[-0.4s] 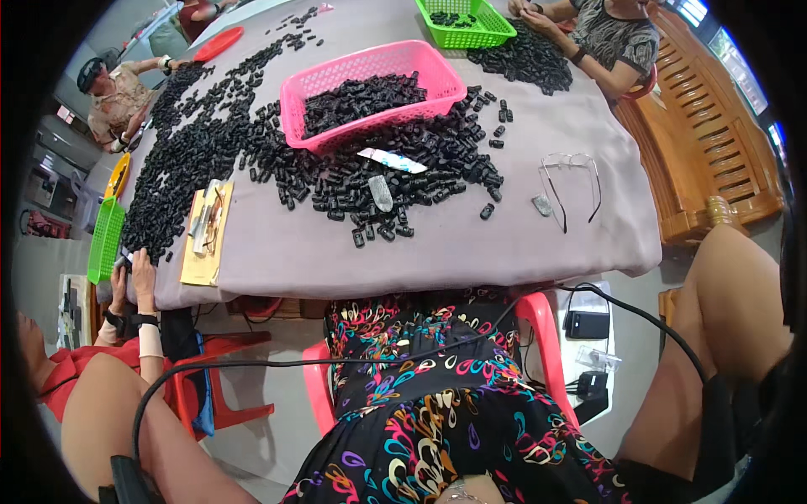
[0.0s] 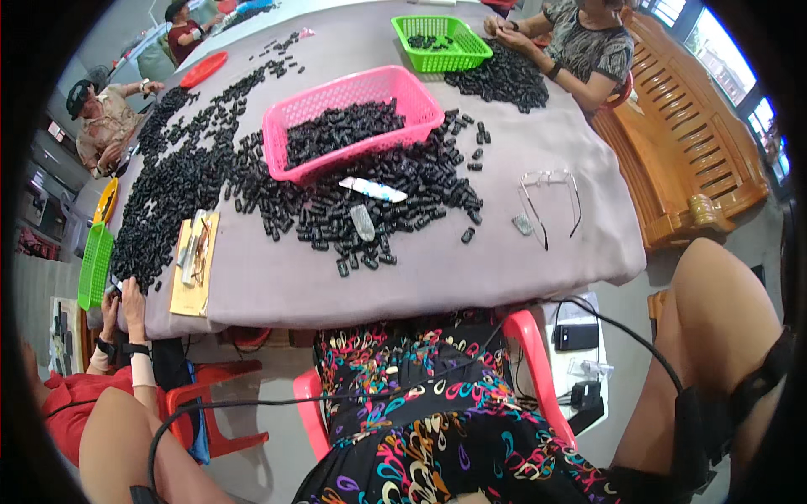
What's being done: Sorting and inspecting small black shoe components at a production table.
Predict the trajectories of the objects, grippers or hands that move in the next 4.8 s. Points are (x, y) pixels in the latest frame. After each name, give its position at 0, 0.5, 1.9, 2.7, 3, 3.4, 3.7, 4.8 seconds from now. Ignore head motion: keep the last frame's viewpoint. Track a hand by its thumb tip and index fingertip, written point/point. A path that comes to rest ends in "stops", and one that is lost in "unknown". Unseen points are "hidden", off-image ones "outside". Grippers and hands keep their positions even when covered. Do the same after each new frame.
grey fabric finger sleeve: (363, 223) (363, 223) (376, 228) (390, 235) (389, 236) (394, 237) (392, 252) hidden
small blade with blue-white wrapped handle: (373, 189) (373, 189) (403, 203) (396, 207) stops

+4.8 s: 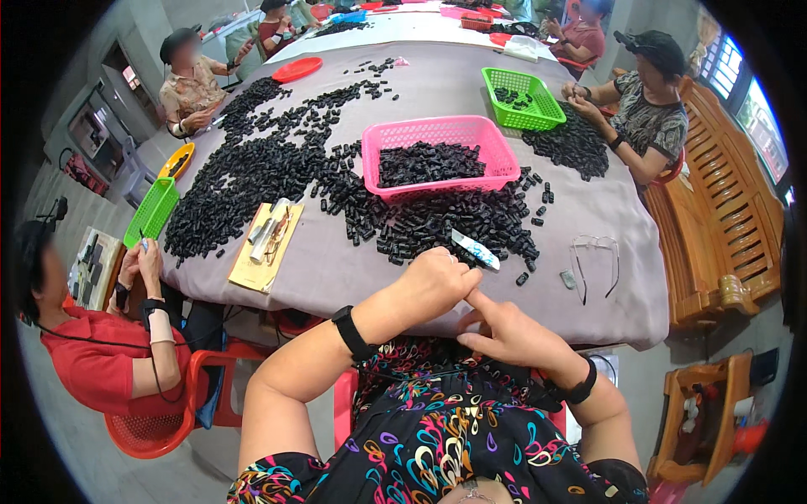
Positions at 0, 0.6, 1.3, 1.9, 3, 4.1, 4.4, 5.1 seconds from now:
grey fabric finger sleeve: hidden (460, 302) hidden hidden hidden (508, 305) (511, 300) (488, 242)
left hand: (465, 287)/(471, 279) (458, 310)/(466, 301) (466, 317)/(465, 304) (471, 286)/(479, 269) outside/(603, 462) outside (346, 457)/(442, 453) (423, 274)/(425, 257)
right hand: (468, 338)/(457, 297) (475, 337)/(458, 300) (456, 349)/(454, 328) (463, 332)/(448, 291) (484, 348)/(497, 340) (507, 333)/(502, 311) (513, 329)/(503, 301) (492, 267)/(491, 243)

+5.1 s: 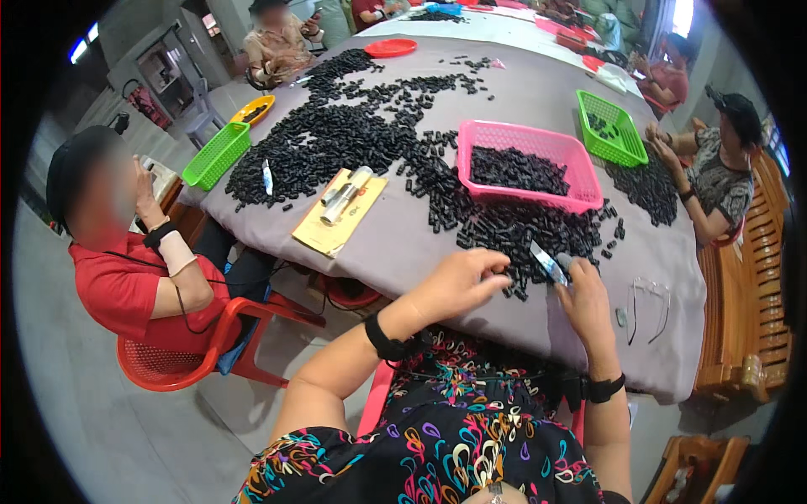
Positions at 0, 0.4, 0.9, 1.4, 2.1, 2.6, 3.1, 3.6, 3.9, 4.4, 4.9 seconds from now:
grey fabric finger sleeve: (564, 261) (567, 259) (564, 262) (562, 256) (684, 278) (671, 290) (738, 369) hidden hidden hidden hidden
small blade with blue-white wrapped handle: (549, 263) (554, 264) (551, 265) (551, 261) (562, 281) stops
thin metal-framed eyeglasses: (649, 301) (649, 301) (649, 301) (649, 301) (649, 301) (652, 299) (694, 349) (701, 484) hidden hidden hidden
left hand: (503, 276)/(507, 260) (342, 208)/(393, 141) outside/(206, 472) outside (609, 313)/(626, 300) (639, 285)/(645, 285) (640, 447)/(670, 376) outside outside outside (511, 343)/(538, 305)
right hand: (562, 286)/(566, 262) (566, 286)/(566, 261) (560, 287)/(564, 260) (556, 282)/(560, 258) (678, 295)/(681, 277) (669, 301)/(667, 291) (744, 392)/(708, 341) unknown

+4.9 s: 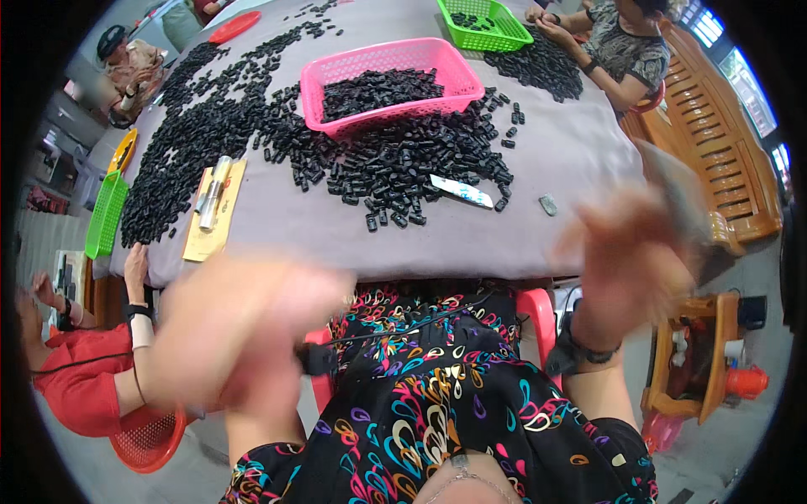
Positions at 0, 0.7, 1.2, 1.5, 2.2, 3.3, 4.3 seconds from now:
grey fabric finger sleeve: hidden (479, 172) (455, 215) (447, 196) (451, 129) (449, 138) (455, 134)
small blade with blue-white wrapped handle: (462, 190) (479, 185) (463, 206) (451, 222) (458, 157) (458, 165) (467, 157)
small black plastic shoe component: hidden (390, 217) (410, 220) (417, 202) (430, 141) (434, 155) (439, 149)
left hand: (365, 309)/(370, 250) (395, 226)/(386, 210) (406, 220)/(413, 214) (406, 194)/(421, 188) (419, 132)/(430, 129) (423, 143)/(434, 139) (426, 144)/(434, 136)
right hand: (594, 233)/(585, 180) (488, 191)/(483, 181) (465, 235)/(455, 225) (449, 226)/(440, 207) (449, 154)/(441, 136) stops

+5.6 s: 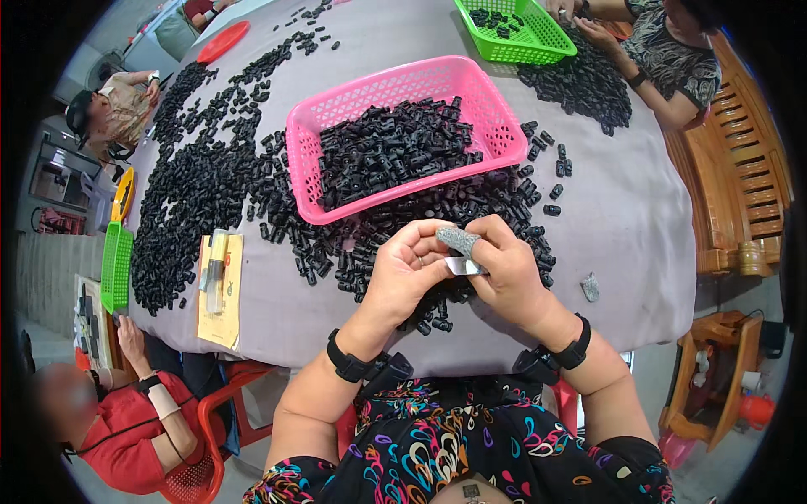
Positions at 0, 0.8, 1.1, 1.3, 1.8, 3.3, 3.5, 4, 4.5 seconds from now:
grey fabric finger sleeve: (458, 239) (459, 225) (458, 230) (458, 231) (457, 234) (466, 218) (467, 216) (459, 224) (466, 217)
small blade with blue-white wrapped handle: (467, 266) (469, 260) (468, 262) (470, 262) (471, 262) (484, 246) (493, 230) (488, 238) (490, 238)
small black plastic shoe component: hidden (432, 241) (434, 244) (434, 246) (437, 250) (454, 254) (456, 248) (450, 251) (452, 241)
left hand: (457, 259)/(453, 226) (416, 234)/(428, 216) (418, 236)/(430, 212) unknown
right hand: (470, 262)/(452, 235) (459, 266)/(445, 228) (457, 271)/(443, 232) (459, 270)/(445, 231) (458, 270)/(444, 234) (458, 258)/(450, 222) (469, 241)/(458, 223) (466, 243)/(449, 235) (467, 243)/(449, 218)

